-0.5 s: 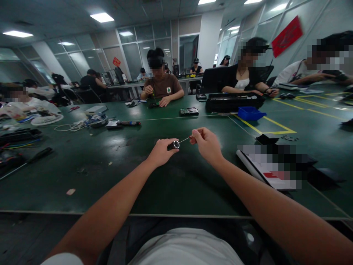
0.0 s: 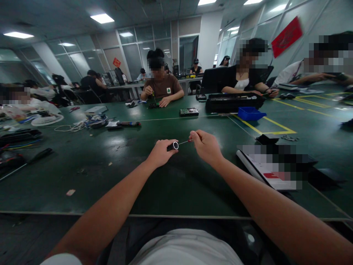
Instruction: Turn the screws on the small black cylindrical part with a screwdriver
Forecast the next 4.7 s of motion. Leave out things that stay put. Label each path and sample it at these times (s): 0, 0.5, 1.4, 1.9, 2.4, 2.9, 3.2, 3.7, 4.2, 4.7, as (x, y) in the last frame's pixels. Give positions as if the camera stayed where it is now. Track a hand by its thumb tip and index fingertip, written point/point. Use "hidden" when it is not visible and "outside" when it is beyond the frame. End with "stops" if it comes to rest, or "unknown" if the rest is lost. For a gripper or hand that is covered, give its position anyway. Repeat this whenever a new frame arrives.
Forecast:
right hand: (192, 133)/(189, 139) (193, 132)/(192, 131) (194, 130)/(192, 135) (191, 132)/(193, 138) (195, 133)/(191, 134) (198, 128)/(197, 135) (197, 128)/(195, 134) (194, 129)/(193, 136) (195, 131)/(192, 135) (200, 130)/(198, 135)

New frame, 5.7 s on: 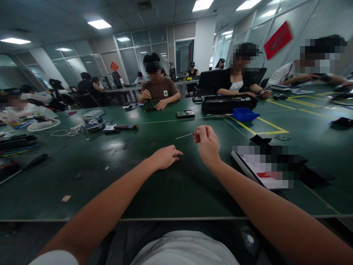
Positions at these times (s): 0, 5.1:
left hand: (179, 158)/(182, 155) (57, 160)/(66, 162)
right hand: (201, 126)/(197, 129) (194, 128)/(192, 133)

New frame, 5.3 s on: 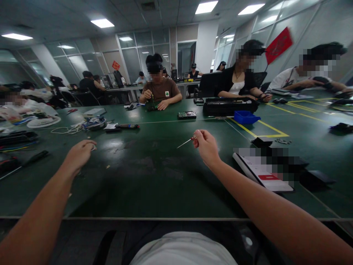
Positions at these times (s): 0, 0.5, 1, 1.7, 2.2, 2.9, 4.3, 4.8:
small black cylindrical part with silver rim: (92, 146) (167, 141) (171, 147) stops
left hand: (91, 147)/(97, 147) (170, 146)/(171, 140) (176, 153)/(177, 145) stops
right hand: (195, 130)/(193, 136) (188, 133)/(192, 141) (194, 130)/(191, 134) (188, 135)/(190, 140) (189, 137)/(185, 140) (190, 137)/(186, 137) (188, 138)/(186, 142) (189, 137)/(185, 138)

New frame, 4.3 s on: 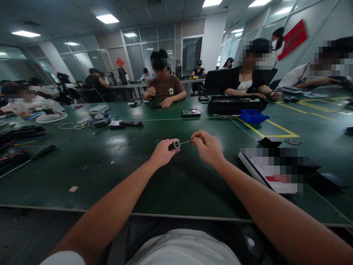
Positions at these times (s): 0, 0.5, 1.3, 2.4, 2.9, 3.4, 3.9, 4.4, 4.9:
right hand: (194, 136)/(191, 140) (195, 135)/(189, 136) (201, 130)/(198, 134) (194, 136)/(189, 135) (194, 134)/(193, 134) (200, 129)/(198, 133) (192, 135)/(194, 139) (194, 136)/(191, 135) (195, 134)/(194, 133)

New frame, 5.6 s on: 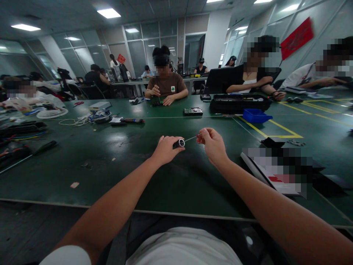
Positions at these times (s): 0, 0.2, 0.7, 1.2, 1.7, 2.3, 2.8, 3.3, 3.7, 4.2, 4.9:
small red-handled screwdriver: (197, 136) (195, 138) (194, 140) (195, 139) (199, 136) (194, 137) (193, 139) (193, 136) (199, 137) (211, 124) (208, 125)
small round metal insert: hidden hidden hidden hidden hidden hidden hidden hidden (186, 153) (199, 150) (194, 144)
left hand: (184, 149)/(183, 140) (183, 149)/(182, 141) (182, 148)/(181, 140) (182, 149)/(182, 141) (180, 148)/(181, 139) (182, 148)/(181, 140) (182, 149)/(181, 141) (181, 146)/(180, 138) (179, 147)/(180, 140) (185, 145)/(185, 139) (197, 148)/(195, 146)
right hand: (201, 128)/(200, 132) (196, 131)/(197, 137) (197, 132)/(194, 137) (198, 133)/(196, 132) (206, 128)/(203, 133) (197, 130)/(197, 136) (197, 133)/(194, 137) (198, 131)/(197, 131) (204, 128)/(202, 134) (219, 123)/(215, 122) (216, 124)/(213, 122)

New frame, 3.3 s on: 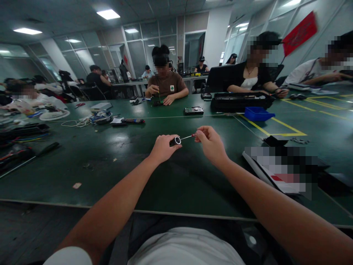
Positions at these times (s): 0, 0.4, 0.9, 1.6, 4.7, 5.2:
small black cylindrical part with silver rim: (175, 141) (176, 142) (181, 141) hidden hidden (44, 159)
small red-handled screwdriver: (194, 135) (199, 137) (211, 123) (209, 124) (200, 131) (201, 132)
small round metal insert: hidden (186, 153) (200, 149) (195, 143) hidden hidden
left hand: (181, 146)/(180, 138) (180, 147)/(180, 139) (186, 144)/(185, 138) (198, 148)/(196, 145) unknown
right hand: (198, 130)/(197, 131) (205, 128)/(202, 133) (219, 122)/(215, 121) (216, 123)/(213, 122) (207, 125)/(203, 128) (206, 126)/(202, 128)

